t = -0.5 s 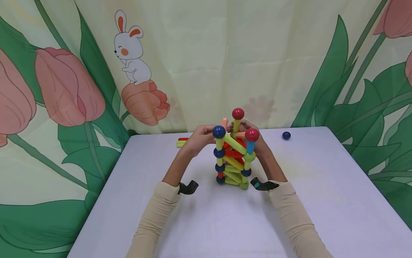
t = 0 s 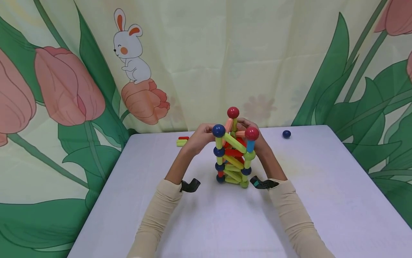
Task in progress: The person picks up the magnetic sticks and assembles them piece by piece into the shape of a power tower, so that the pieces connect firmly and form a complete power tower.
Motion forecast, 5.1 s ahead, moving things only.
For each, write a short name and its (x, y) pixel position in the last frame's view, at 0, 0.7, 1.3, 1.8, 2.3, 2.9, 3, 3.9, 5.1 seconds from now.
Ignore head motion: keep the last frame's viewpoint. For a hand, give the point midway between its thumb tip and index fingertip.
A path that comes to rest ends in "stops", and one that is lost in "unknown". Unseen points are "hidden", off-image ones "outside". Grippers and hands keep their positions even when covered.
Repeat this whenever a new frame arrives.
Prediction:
magnetic stick and ball tower: (234, 155) (235, 155) (239, 156) (243, 158) stops
long pink magnetic stick: (229, 125) (231, 126) (241, 128) (246, 130) stops
short lime green magnetic stick: (181, 145) (182, 145) (182, 145) (187, 139) (215, 106) (237, 109) (241, 111) (245, 121) (245, 121)
left hand: (226, 135) (195, 137) (185, 147) (190, 139) (218, 108) (240, 110) (244, 112) (238, 113) (204, 144)
right hand: (237, 124) (241, 132) (251, 140) (255, 142) (254, 143) (261, 133) (262, 131) (259, 136) (256, 144)

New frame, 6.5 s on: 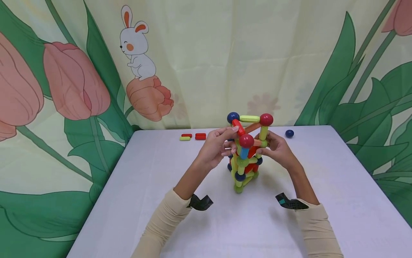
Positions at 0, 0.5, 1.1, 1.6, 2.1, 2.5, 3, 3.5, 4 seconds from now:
magnetic stick and ball tower: (246, 155) (245, 155) (245, 155) (245, 154) (241, 153) (236, 154) stops
long pink magnetic stick: (252, 128) (252, 128) (252, 128) (251, 129) (246, 132) (243, 134) (243, 134) (243, 134) hidden
short red magnetic stick: (239, 128) (238, 128) (238, 129) (237, 127) (231, 125) (227, 124) stops
short red magnetic stick: (200, 138) (200, 138) (200, 138) (200, 138) (200, 138) (202, 142) (205, 111) (219, 119) (237, 131)
left hand: (240, 131) (240, 130) (232, 131) (200, 138) (202, 140) (204, 145) (211, 114) (223, 121) (242, 131)
right hand: (259, 142) (258, 142) (258, 142) (259, 144) (253, 149) (247, 151) (246, 150) (247, 150) (257, 143)

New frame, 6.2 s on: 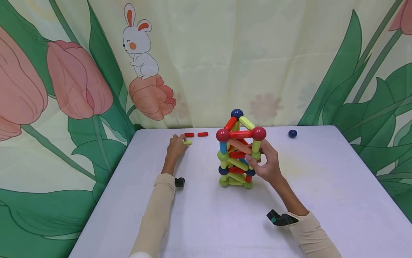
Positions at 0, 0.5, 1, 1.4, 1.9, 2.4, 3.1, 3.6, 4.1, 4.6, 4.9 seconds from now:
short lime green magnetic stick: (187, 143) (202, 120) (234, 99) (238, 101) stops
short red magnetic stick: (189, 135) (189, 135) (189, 135) (189, 135) (189, 136) (189, 136) (194, 138) (206, 121) (221, 122) stops
left hand: (189, 144) (205, 123) (237, 101) (237, 100) (205, 118) (193, 138) (199, 135) (210, 122) (225, 122) (214, 112) (201, 123)

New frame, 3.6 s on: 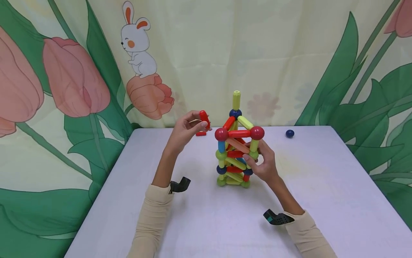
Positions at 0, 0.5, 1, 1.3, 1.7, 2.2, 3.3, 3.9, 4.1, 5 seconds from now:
magnetic stick and ball tower: (236, 153) (236, 154) (236, 154) (236, 154) (236, 153) (236, 154) (236, 154) (240, 162) (242, 162) (236, 152)
short red magnetic stick: (205, 120) (220, 121) stops
short red magnetic stick: (201, 134) (201, 134) (201, 134) (201, 134) (201, 134) (202, 135) (199, 102) (259, 120) stops
left hand: (208, 121) (224, 122) (213, 112) (199, 122) (200, 136) (203, 142) (201, 101) (265, 122) (265, 121) (219, 129)
right hand: (248, 151) (249, 151) (248, 150) (248, 150) (248, 149) (247, 151) (248, 154) (249, 153) (250, 154) (258, 147)

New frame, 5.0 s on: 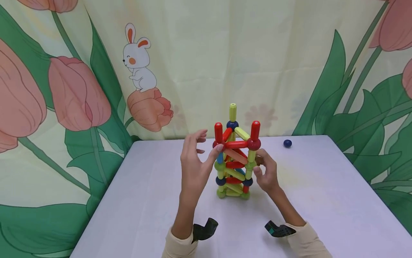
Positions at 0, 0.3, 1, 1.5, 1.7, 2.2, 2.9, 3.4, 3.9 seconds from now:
short lime green magnetic stick: (233, 113) (233, 113) (233, 113) (233, 113) (233, 113) (233, 113) (231, 113) (230, 120) (231, 121)
dark blue magnetic ball: (287, 143) (284, 141) (280, 138) (257, 101) (249, 94) (233, 98) (233, 98) (228, 111) (228, 112)
left hand: (217, 139) (223, 145) (222, 146) (223, 146) (223, 146) (222, 145) (220, 134) (224, 132) (223, 131)
right hand: (255, 156) (280, 138) (280, 136) (260, 100) (253, 95) (238, 97) (234, 112) (233, 118) (251, 111)

